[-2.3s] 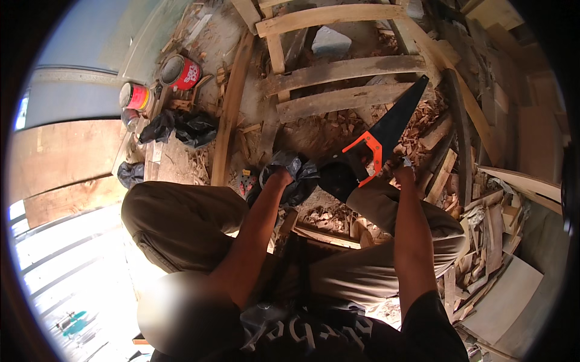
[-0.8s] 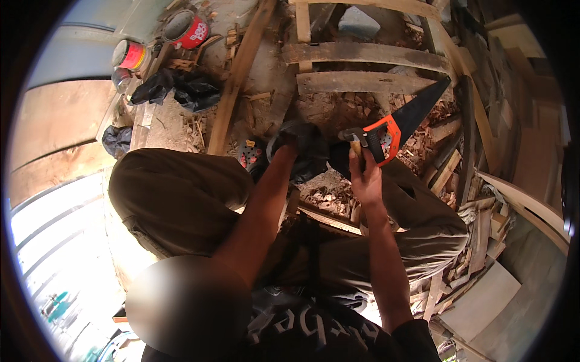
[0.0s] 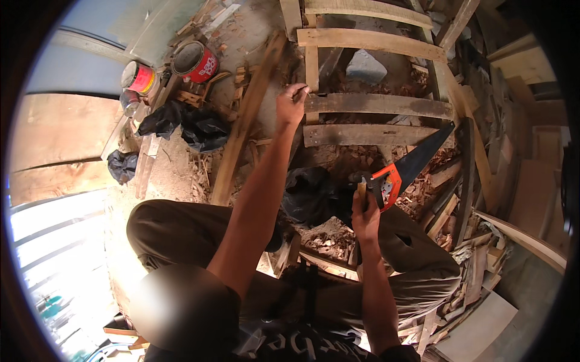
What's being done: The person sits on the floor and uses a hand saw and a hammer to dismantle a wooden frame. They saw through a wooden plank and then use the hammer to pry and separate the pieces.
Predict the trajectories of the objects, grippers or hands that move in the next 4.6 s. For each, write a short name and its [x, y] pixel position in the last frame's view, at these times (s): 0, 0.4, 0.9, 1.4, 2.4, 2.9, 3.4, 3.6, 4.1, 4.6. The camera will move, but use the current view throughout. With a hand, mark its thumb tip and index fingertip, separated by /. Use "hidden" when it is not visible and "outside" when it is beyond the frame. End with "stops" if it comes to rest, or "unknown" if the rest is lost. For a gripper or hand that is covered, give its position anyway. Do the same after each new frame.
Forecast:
hammer with wooden handle: [362, 190] [354, 190] [349, 191] [342, 168] [324, 99] [329, 100] [335, 114] [334, 108] [326, 111] [350, 122]
small metal nail: [308, 91] [310, 88] [312, 91] [311, 94] [312, 95] [313, 96] stops
right hand: [358, 193]/[360, 194] [348, 194]/[352, 194] [344, 194]/[349, 194] [338, 175]/[344, 172] [322, 109]/[327, 104] [325, 107]/[330, 105] [335, 120]/[332, 123] [328, 118]/[328, 119] [325, 119]/[330, 120] [330, 121]/[334, 122]

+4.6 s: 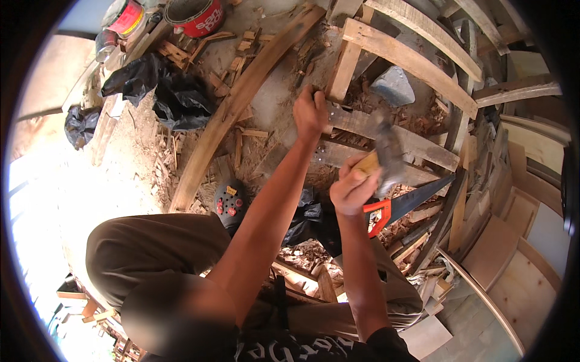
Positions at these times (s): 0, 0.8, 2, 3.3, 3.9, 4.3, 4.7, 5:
hammer with wooden handle: [370, 163] [360, 150] [360, 159] [337, 137] [343, 134] [372, 136] [368, 129] [355, 135]
left hand: [319, 91]/[318, 93] [315, 91]/[314, 94] [316, 92]/[317, 91] [315, 93]/[315, 93] [314, 93]/[313, 95] [313, 92]/[313, 95] [307, 86]/[314, 101] [303, 86]/[313, 100]
right hand: [348, 155]/[349, 152] [346, 160]/[343, 163] [343, 165]/[333, 170] [340, 161]/[338, 172] [343, 153]/[335, 166] [364, 154]/[347, 168] [363, 147]/[345, 148] [350, 159]/[336, 165]

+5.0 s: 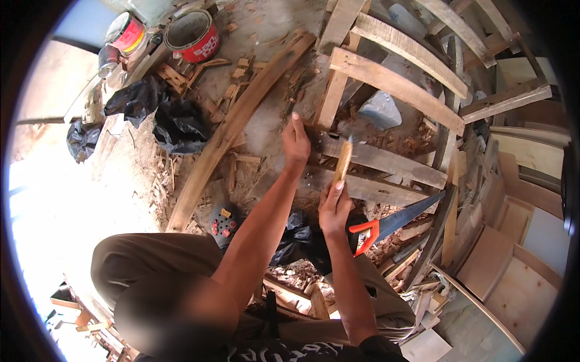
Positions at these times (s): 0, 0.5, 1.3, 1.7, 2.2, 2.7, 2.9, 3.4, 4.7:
hand saw with orange handle: [391, 223] [391, 223] [391, 223] [391, 223] [391, 223] [391, 223] [391, 223] [392, 226] [365, 333]
hammer with wooden handle: [343, 161] [350, 182] [356, 162] [346, 172] [327, 159] [400, 213] [400, 237] hidden hidden
left hand: [295, 114]/[305, 128] [299, 114]/[305, 129] [294, 119]/[302, 131] [297, 115]/[308, 127] [297, 117]/[308, 127] [303, 122]/[298, 121] [303, 121]/[298, 120] [300, 118]/[294, 120] [321, 188]/[307, 160]
right hand: [339, 185]/[326, 190] [334, 196]/[325, 208] [345, 185]/[331, 191] [340, 183]/[335, 197] [328, 181]/[325, 187] [393, 229]/[377, 238] [395, 245]/[378, 251] [370, 232]/[383, 231] [348, 305]/[335, 303]

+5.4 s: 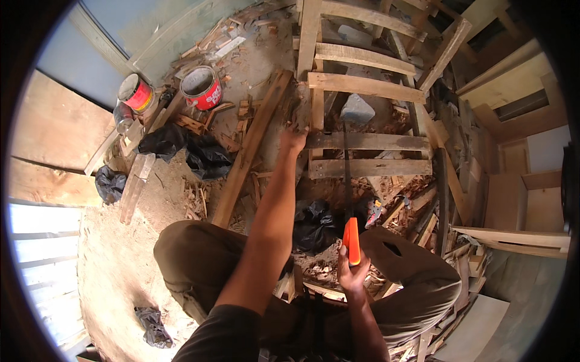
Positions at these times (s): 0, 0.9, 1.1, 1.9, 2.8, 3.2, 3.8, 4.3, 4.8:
hand saw with orange handle: [349, 204] [321, 183] [321, 184] [312, 181] [311, 174] [314, 185] [315, 136] [313, 170] [314, 185]
left hand: [307, 128]/[298, 126] [304, 134]/[301, 135] [304, 135]/[300, 135] [302, 134]/[298, 134] [303, 132]/[298, 134] [301, 134]/[297, 138] [307, 135]/[303, 138] [304, 137]/[299, 138] [302, 134]/[296, 136]
right hand: [341, 248]/[343, 256] [319, 233]/[322, 242] [319, 233]/[321, 243] [316, 215]/[318, 208] [317, 212]/[316, 215] [319, 221]/[316, 218] [317, 174]/[317, 185] [314, 211]/[317, 205] [316, 218]/[315, 221]

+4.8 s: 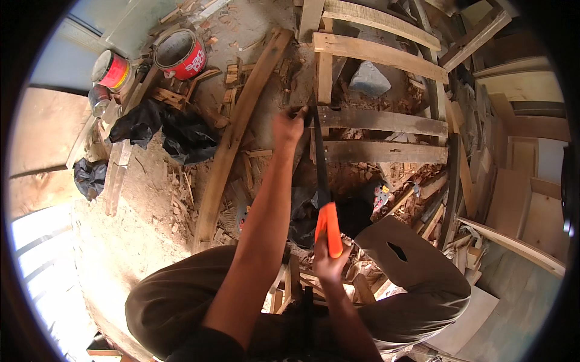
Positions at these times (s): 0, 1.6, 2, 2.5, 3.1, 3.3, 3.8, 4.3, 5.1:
hand saw with orange handle: [324, 188] [324, 140] [327, 142] [337, 196] [339, 134] [340, 185] [342, 181] [334, 124] [330, 117]
left hand: [305, 105]/[298, 106] [313, 105]/[304, 110] [310, 107]/[303, 112] [312, 106]/[306, 114] [318, 105]/[312, 111] [311, 106]/[305, 114] [312, 108]/[306, 112] [318, 109]/[310, 114] [305, 106]/[295, 105]
right hand: [321, 216]/[319, 218] [327, 189]/[331, 183] [327, 196]/[332, 195] [335, 217]/[343, 202] [340, 187]/[344, 183] [340, 230]/[346, 224] [346, 227]/[350, 220] [340, 175]/[342, 179] [321, 145]/[320, 159]

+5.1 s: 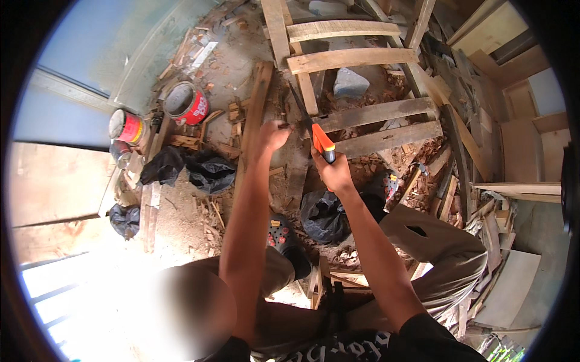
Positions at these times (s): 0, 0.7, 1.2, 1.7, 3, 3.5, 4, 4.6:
hand saw with orange handle: [313, 128] [329, 176] [338, 195] [327, 172] [301, 132] [306, 132] [316, 135] [324, 172]
left hand: [292, 125]/[284, 127] [275, 131]/[260, 116] [247, 128]/[243, 118] [246, 122]/[245, 112] [255, 112]/[240, 105] [260, 117]/[251, 125] [283, 120]/[291, 126] [270, 115]/[281, 119]
right hand: [312, 152]/[316, 164] [330, 206]/[333, 196] [344, 228]/[344, 220] [337, 203]/[339, 191] [297, 158]/[302, 161] [310, 163]/[312, 159] [322, 164]/[321, 174] [328, 208]/[328, 201]

